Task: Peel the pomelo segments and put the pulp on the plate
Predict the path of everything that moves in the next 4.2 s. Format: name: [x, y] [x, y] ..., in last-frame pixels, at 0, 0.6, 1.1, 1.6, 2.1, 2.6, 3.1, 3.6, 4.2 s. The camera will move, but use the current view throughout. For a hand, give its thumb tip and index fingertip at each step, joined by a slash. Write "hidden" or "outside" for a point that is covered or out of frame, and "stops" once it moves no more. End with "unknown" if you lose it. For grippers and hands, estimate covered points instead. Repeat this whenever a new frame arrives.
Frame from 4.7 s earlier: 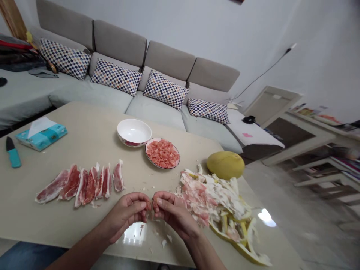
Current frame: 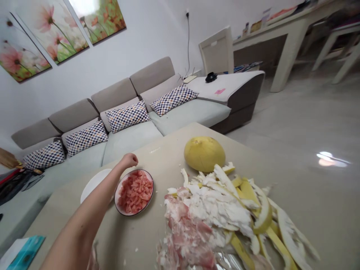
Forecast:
pink pomelo segment with white membrane: [90, 266] [90, 266] [90, 266] [106, 261] outside outside outside outside outside
left hand: [140, 164]/[140, 161] [84, 227]/[85, 220] outside outside/[107, 258] outside outside outside outside outside

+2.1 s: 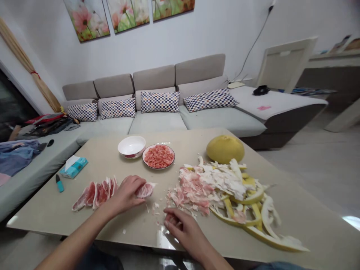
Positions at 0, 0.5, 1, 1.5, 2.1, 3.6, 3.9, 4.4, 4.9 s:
pink pomelo segment with white membrane: [145, 191] [152, 197] [130, 197] [137, 204] [139, 205] [147, 215] [147, 220] [146, 218] [137, 217]
left hand: [145, 200]/[146, 185] [153, 208]/[147, 183] [133, 196]/[136, 190] [138, 203]/[143, 193] [142, 206]/[146, 198] [149, 225]/[152, 215] [147, 223]/[155, 218] [147, 219]/[154, 211] [136, 205]/[150, 217]
right hand: [166, 219]/[163, 214] [164, 198]/[163, 205] [144, 207]/[142, 203] [169, 199]/[169, 199] [161, 209]/[162, 211] [154, 214]/[154, 206] [157, 219]/[155, 224] [152, 209]/[156, 222] [144, 213]/[144, 228]

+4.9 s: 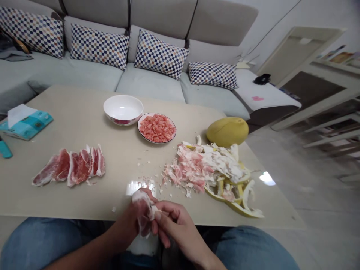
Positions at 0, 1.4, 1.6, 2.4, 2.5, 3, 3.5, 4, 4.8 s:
pink pomelo segment with white membrane: [143, 211] [145, 207] [148, 207] [144, 210] [144, 211] [135, 205] [138, 207] [140, 212] [140, 213]
left hand: [139, 192]/[156, 205] [143, 208]/[154, 212] [146, 213]/[155, 216] unknown
right hand: [156, 208]/[152, 222] [154, 209]/[150, 213] [155, 209]/[156, 219] [152, 210]/[154, 216] [152, 212]/[155, 223] [182, 189]/[188, 204] [169, 195]/[168, 193] [152, 216]/[147, 215] [152, 215]/[149, 210]

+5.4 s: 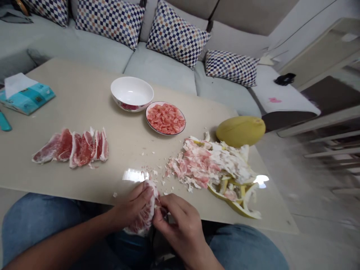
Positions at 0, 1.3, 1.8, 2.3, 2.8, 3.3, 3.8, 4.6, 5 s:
pink pomelo segment with white membrane: [144, 209] hidden [148, 193] [150, 197] [150, 199] [149, 190] [145, 181] [140, 176] [142, 176]
right hand: [161, 205]/[156, 206] [164, 194]/[161, 201] [158, 200]/[156, 196] [162, 194]/[159, 198] [157, 203]/[159, 212] [207, 171]/[206, 167] [173, 189]/[171, 187] [180, 185]/[179, 185] [195, 172]/[190, 168]

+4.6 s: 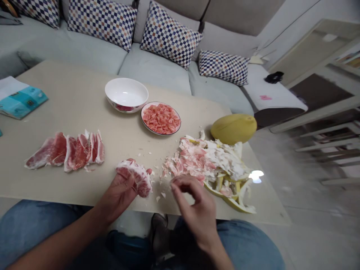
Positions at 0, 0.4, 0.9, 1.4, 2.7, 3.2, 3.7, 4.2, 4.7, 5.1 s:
pink pomelo segment with white membrane: [136, 177] [138, 177] [134, 180] [134, 181] [133, 179] [137, 176] [131, 175] [130, 178] [129, 183] [123, 189]
left hand: [135, 174]/[136, 164] [134, 173]/[138, 163] [136, 183]/[135, 163] [134, 181]/[136, 165] [126, 178]/[138, 164] [129, 177]/[138, 162] [129, 176]/[130, 157] [125, 171]/[137, 166] [126, 168]/[135, 165] [122, 166]/[140, 165]
right hand: [176, 185]/[175, 185] [190, 171]/[186, 168] [148, 195]/[144, 200] [149, 193]/[146, 199] [179, 172]/[178, 172] [212, 168]/[211, 163] [145, 188]/[145, 189] [149, 192]/[144, 195] [173, 178]/[174, 178] [214, 162]/[214, 167]

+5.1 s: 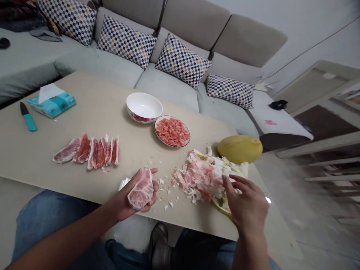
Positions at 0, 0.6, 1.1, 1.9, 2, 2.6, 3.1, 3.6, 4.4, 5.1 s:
pink pomelo segment with white membrane: [141, 190] [144, 196] [148, 195] [149, 194] [150, 191] [152, 196] [146, 194] [145, 190] [148, 189] [154, 190]
left hand: [142, 169]/[157, 171] [145, 174]/[155, 171] [152, 186]/[155, 182] [153, 191]/[155, 181] [155, 192]/[155, 181] [160, 202]/[162, 196] [151, 178]/[157, 176] [148, 177]/[150, 170] [149, 182]/[152, 173] [153, 190]/[158, 176]
right hand: [224, 176]/[223, 182] [200, 177]/[199, 179] [160, 191]/[156, 188] [163, 190]/[158, 191] [166, 191]/[159, 188] [166, 195]/[167, 204] [187, 175]/[184, 176] [151, 201]/[148, 201] [152, 200]/[153, 205] [159, 199]/[161, 202]

